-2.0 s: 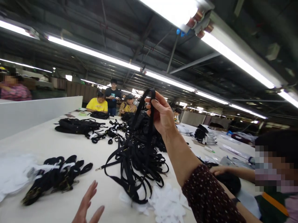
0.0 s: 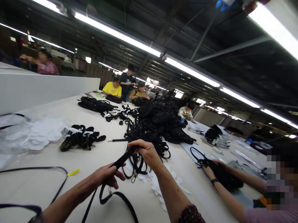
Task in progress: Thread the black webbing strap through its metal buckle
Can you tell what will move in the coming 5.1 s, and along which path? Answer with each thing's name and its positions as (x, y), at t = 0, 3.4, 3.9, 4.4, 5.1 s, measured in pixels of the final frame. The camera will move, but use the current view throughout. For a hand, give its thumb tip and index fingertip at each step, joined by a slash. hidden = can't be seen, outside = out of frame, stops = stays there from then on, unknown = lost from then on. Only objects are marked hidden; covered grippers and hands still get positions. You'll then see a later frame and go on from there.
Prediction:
black webbing strap with metal buckle and clips: (123, 160) (122, 200) (105, 200) (113, 221) (127, 205)
left hand: (117, 164)/(123, 164) (86, 180)/(92, 178) (68, 190)/(71, 187) (97, 210)/(109, 188) (120, 200)/(119, 204)

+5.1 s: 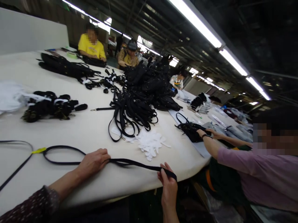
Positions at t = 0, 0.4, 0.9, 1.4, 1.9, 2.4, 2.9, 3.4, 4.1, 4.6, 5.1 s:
black webbing strap with metal buckle and clips: (116, 161) (107, 156) (97, 160) (90, 166) (99, 154) (90, 159) (94, 164) (96, 165) (95, 162) stops
left hand: (108, 159)/(109, 161) (108, 154)/(107, 158) (107, 154)/(108, 156) (107, 152)/(108, 153) (104, 147)/(104, 146) (104, 147)/(104, 146) (103, 155)/(106, 156) (103, 157)/(108, 152) (93, 164)/(93, 165) (91, 165)/(91, 167) (91, 166)/(91, 166)
right hand: (163, 168)/(166, 163) (115, 177)/(109, 169) (94, 178)/(92, 177) (91, 173)/(95, 176) (108, 165)/(102, 164) (102, 166)/(92, 169) (105, 166)/(97, 163) (121, 157)/(116, 151) (119, 160)/(115, 155) (119, 156)/(116, 157) (119, 161)/(116, 157)

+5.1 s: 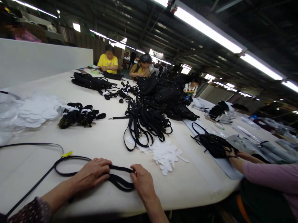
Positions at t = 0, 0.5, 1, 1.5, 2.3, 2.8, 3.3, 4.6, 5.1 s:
black webbing strap with metal buckle and clips: (111, 172) (110, 172) (109, 173) (105, 173) (98, 176) (102, 171) (103, 170) (98, 171) (108, 175)
left hand: (108, 175)/(108, 176) (106, 173)/(105, 175) (105, 175)/(108, 175) (96, 178)/(102, 173) (87, 173)/(88, 177) (70, 175)/(80, 156) (85, 165)/(94, 156) (73, 172)/(78, 169) (102, 172)/(106, 172)
right hand: (134, 173)/(130, 168) (142, 169)/(140, 167) (115, 188)/(116, 169) (112, 176)/(107, 165) (111, 174)/(112, 173) (120, 170)/(116, 168) (121, 171)/(118, 170) (124, 170)/(121, 167) (123, 169)/(120, 171)

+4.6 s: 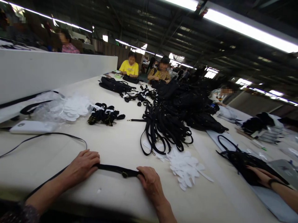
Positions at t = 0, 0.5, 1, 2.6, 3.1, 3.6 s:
black webbing strap with metal buckle and clips: (117, 170) (126, 176) (127, 178) hidden hidden (120, 172)
left hand: (97, 166)/(101, 164) (121, 172)/(124, 173) (123, 176)/(126, 177) unknown
right hand: (140, 174)/(138, 171) (140, 174)/(137, 174) (146, 181)/(145, 183) unknown

